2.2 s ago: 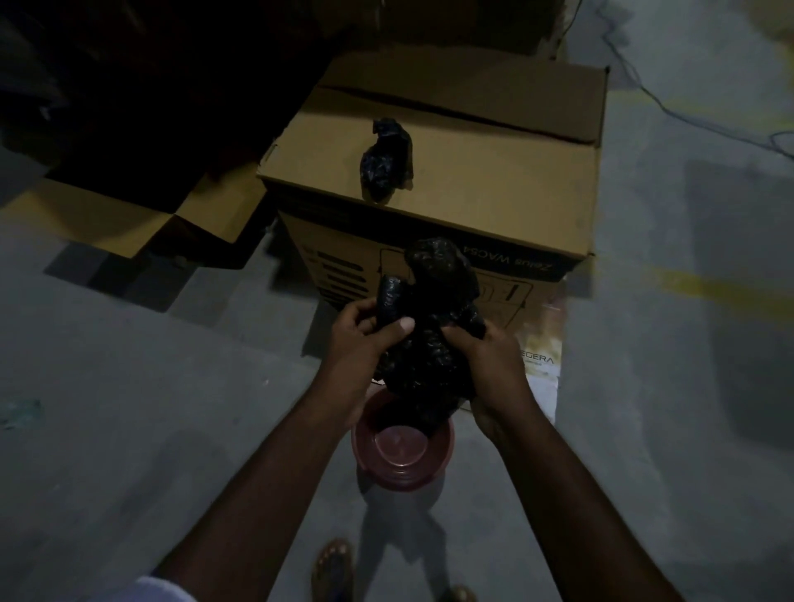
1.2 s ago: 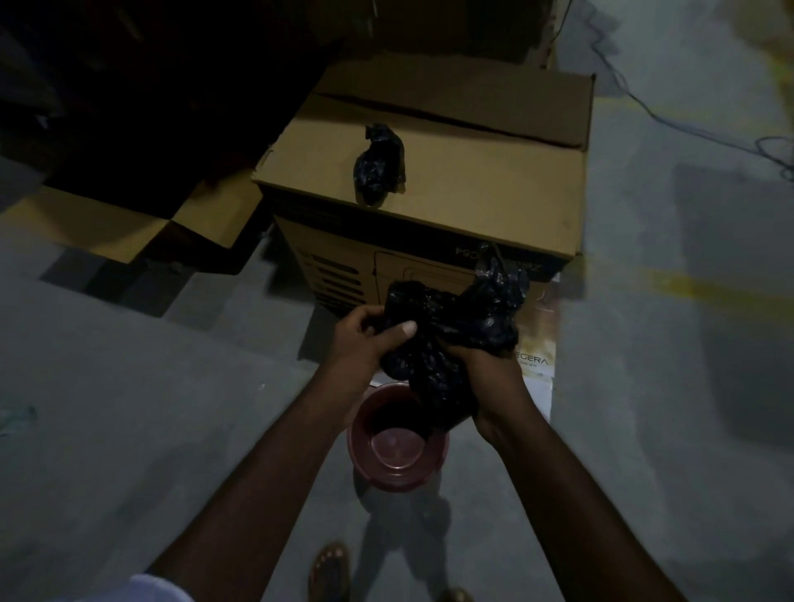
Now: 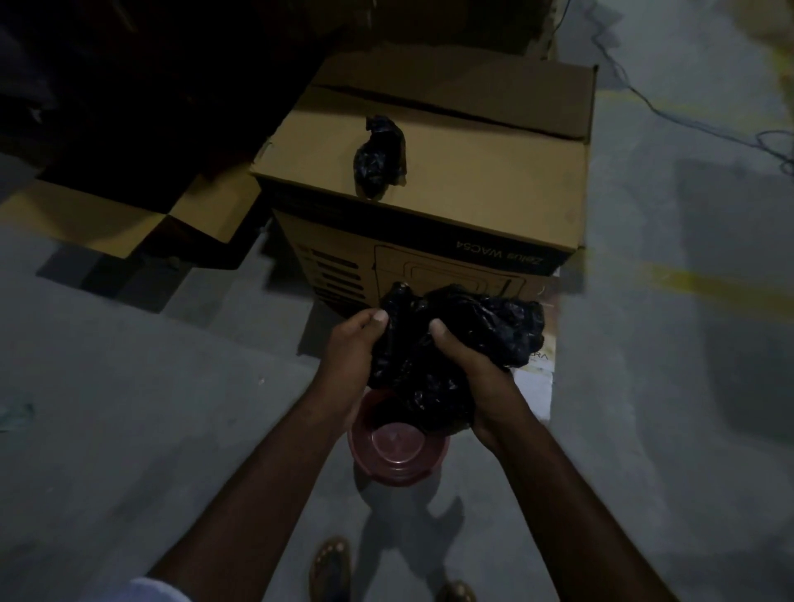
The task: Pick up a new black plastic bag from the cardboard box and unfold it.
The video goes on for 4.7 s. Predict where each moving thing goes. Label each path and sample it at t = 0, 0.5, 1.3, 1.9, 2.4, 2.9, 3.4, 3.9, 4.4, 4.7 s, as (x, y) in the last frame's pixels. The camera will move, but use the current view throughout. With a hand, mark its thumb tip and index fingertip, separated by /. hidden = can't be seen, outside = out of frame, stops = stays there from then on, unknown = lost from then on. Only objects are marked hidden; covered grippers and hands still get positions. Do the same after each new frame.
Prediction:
black plastic bag: (440, 350) (441, 347) (451, 351) (448, 362) (439, 362) (452, 303) (435, 325) (419, 373) (434, 349) (443, 359)
left hand: (383, 312)/(402, 314) (389, 322)/(376, 308) (365, 323)/(356, 312) (362, 323)/(357, 306) (311, 317)/(323, 315) (462, 276)/(427, 283) (421, 278)/(422, 276) (406, 299)/(411, 276) (320, 315)/(325, 295) (362, 287)/(345, 275)
right hand: (434, 327)/(431, 315) (445, 336)/(443, 332) (467, 345)/(451, 331) (477, 367)/(463, 356) (478, 364)/(475, 355) (414, 334)/(410, 320) (433, 315)/(430, 296) (418, 320)/(425, 298) (551, 304)/(543, 312) (521, 299)/(513, 310)

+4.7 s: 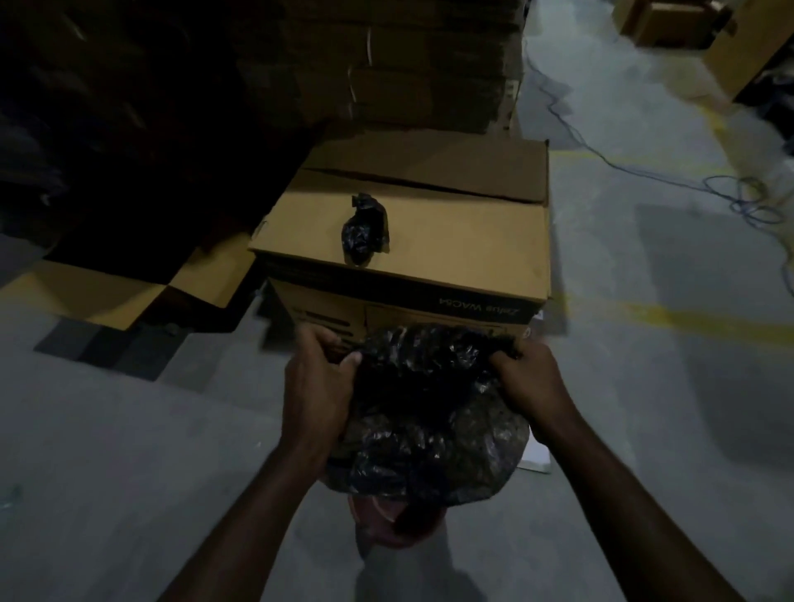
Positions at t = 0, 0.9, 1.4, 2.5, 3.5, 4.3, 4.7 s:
black plastic bag: (428, 416) (426, 440) (393, 433) (384, 421) (398, 374) (387, 438) (405, 467)
left hand: (352, 354)/(336, 345) (432, 409)/(410, 360) (357, 350)/(383, 338) (322, 364)/(322, 307) (299, 391)/(300, 322) (280, 396)/(286, 330) (311, 462)/(306, 389)
right hand: (494, 355)/(488, 365) (435, 348)/(437, 365) (442, 393)/(445, 369) (463, 413)/(462, 418) (502, 378)/(493, 357) (495, 373)/(488, 365) (515, 416)/(503, 407)

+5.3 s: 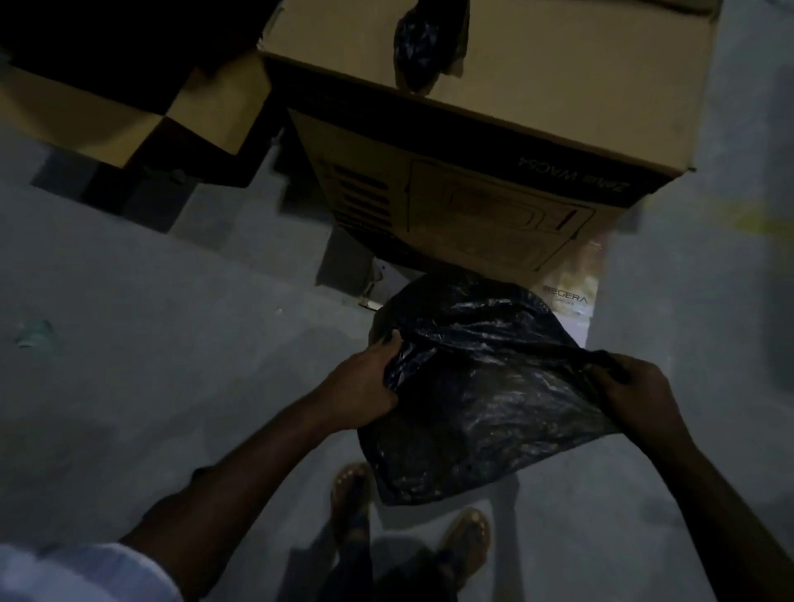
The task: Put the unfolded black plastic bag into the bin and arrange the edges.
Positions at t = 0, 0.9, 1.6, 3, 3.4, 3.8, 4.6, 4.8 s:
black plastic bag: (474, 385) (449, 388) (434, 361) (432, 355) (437, 356) (440, 372) (427, 373) (425, 377)
left hand: (395, 391)/(395, 321) (391, 414)/(383, 359) (387, 383)/(372, 335) (395, 369)/(379, 342) (409, 393)/(384, 353) (403, 410)/(375, 368) (363, 387)/(360, 389) (369, 408)/(367, 408)
right hand: (591, 367)/(580, 359) (549, 412)/(538, 404) (512, 376)/(505, 369) (455, 377)/(449, 385) (472, 360)/(462, 367) (469, 411)/(470, 423) (474, 411)/(474, 406) (465, 417)/(461, 418)

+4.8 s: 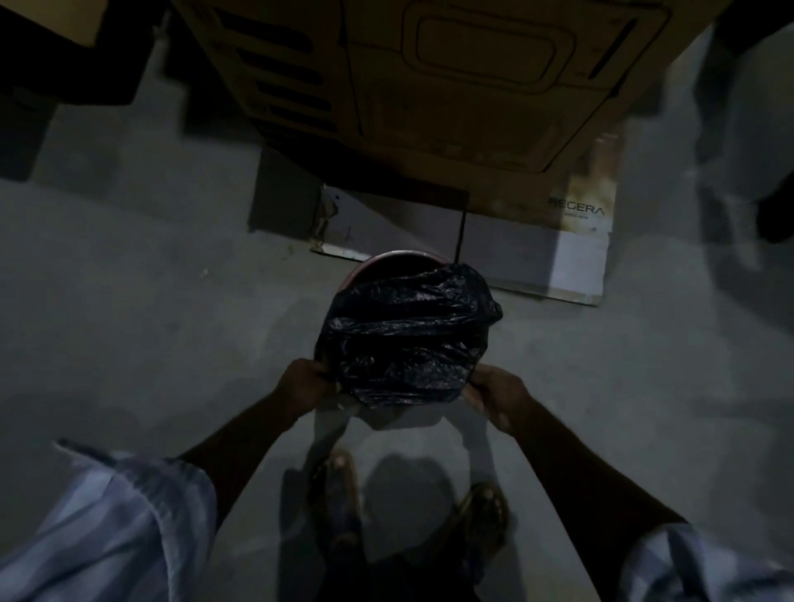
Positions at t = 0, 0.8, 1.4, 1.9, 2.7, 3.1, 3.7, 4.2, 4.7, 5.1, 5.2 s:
black plastic bag: (407, 335) (410, 338) (404, 329) (405, 318) (413, 324) (406, 325) stops
left hand: (334, 386)/(332, 386) (312, 368)/(305, 360) (328, 328)/(330, 324) (324, 263)/(326, 268) (331, 279)/(335, 301) (380, 316)/(390, 302) (397, 336)/(396, 349) (395, 337)/(382, 338) (353, 268)/(354, 280) (345, 271)/(351, 281) (347, 283)/(355, 297)
right hand: (467, 381)/(461, 382) (466, 383)/(466, 375) (484, 303)/(480, 295) (456, 242)/(467, 245) (471, 275)/(465, 286) (511, 255)/(509, 247) (413, 331)/(418, 324) (427, 324)/(428, 331) (477, 273)/(473, 270) (463, 303)/(457, 312) (470, 310)/(466, 316)

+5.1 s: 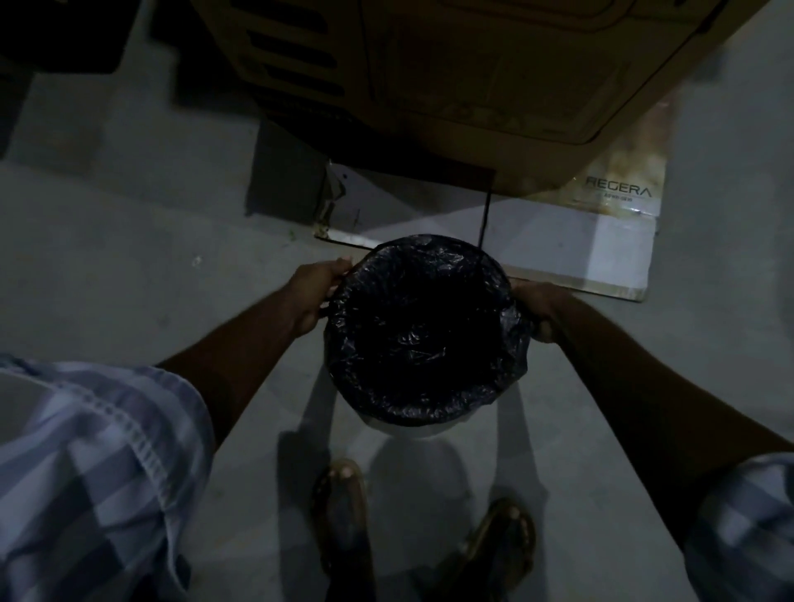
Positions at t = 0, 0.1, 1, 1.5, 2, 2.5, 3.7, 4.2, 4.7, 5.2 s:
black plastic bag: (426, 329) (427, 329) (424, 334) (423, 336) (421, 334) (423, 327) (420, 323) (415, 324) stops
left hand: (353, 260)/(360, 272) (355, 274)/(364, 290) (329, 318)/(341, 319) (307, 323)/(334, 338) (334, 360)/(359, 353) (328, 388)/(355, 393) (333, 341)/(342, 337) (326, 342)/(334, 338) (331, 356)/(342, 339) (335, 363)/(351, 358)
right hand: (492, 299)/(485, 309) (500, 307)/(495, 314) (492, 305)/(479, 310) (552, 313)/(543, 334) (496, 392)/(477, 380) (502, 397)/(486, 390) (508, 327)/(504, 307) (507, 328)/(502, 325) (510, 347)/(496, 339) (485, 343)/(475, 343)

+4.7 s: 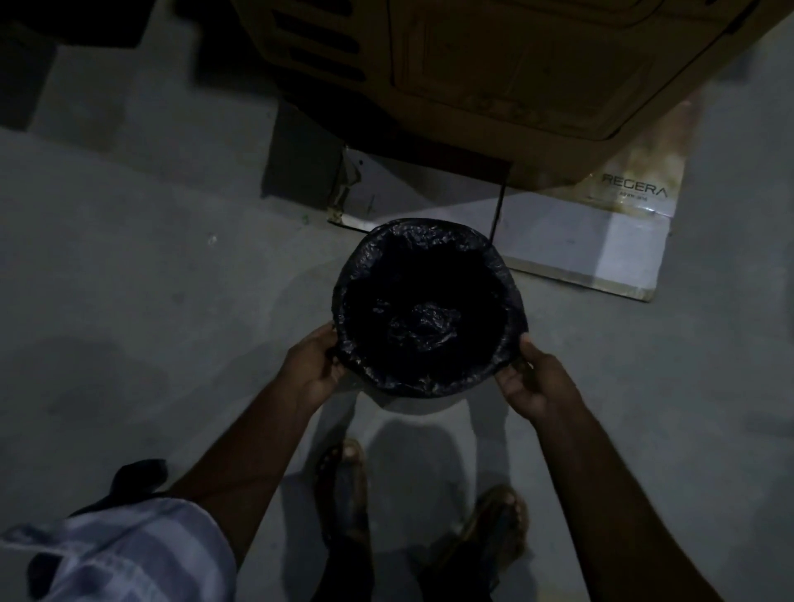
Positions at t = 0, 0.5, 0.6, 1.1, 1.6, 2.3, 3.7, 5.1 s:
left hand: (342, 339)/(353, 323) (345, 346)/(361, 341) (329, 345)/(343, 337) (346, 268)/(352, 277) (324, 247)/(325, 245) (412, 208)/(398, 225) (340, 312)/(355, 308) (323, 348)/(338, 352)
right hand: (516, 339)/(503, 330) (492, 334)/(481, 334) (508, 337)/(512, 326) (494, 247)/(491, 249) (487, 259)/(485, 258) (476, 226)/(480, 249) (498, 318)/(477, 318) (517, 339)/(506, 332)

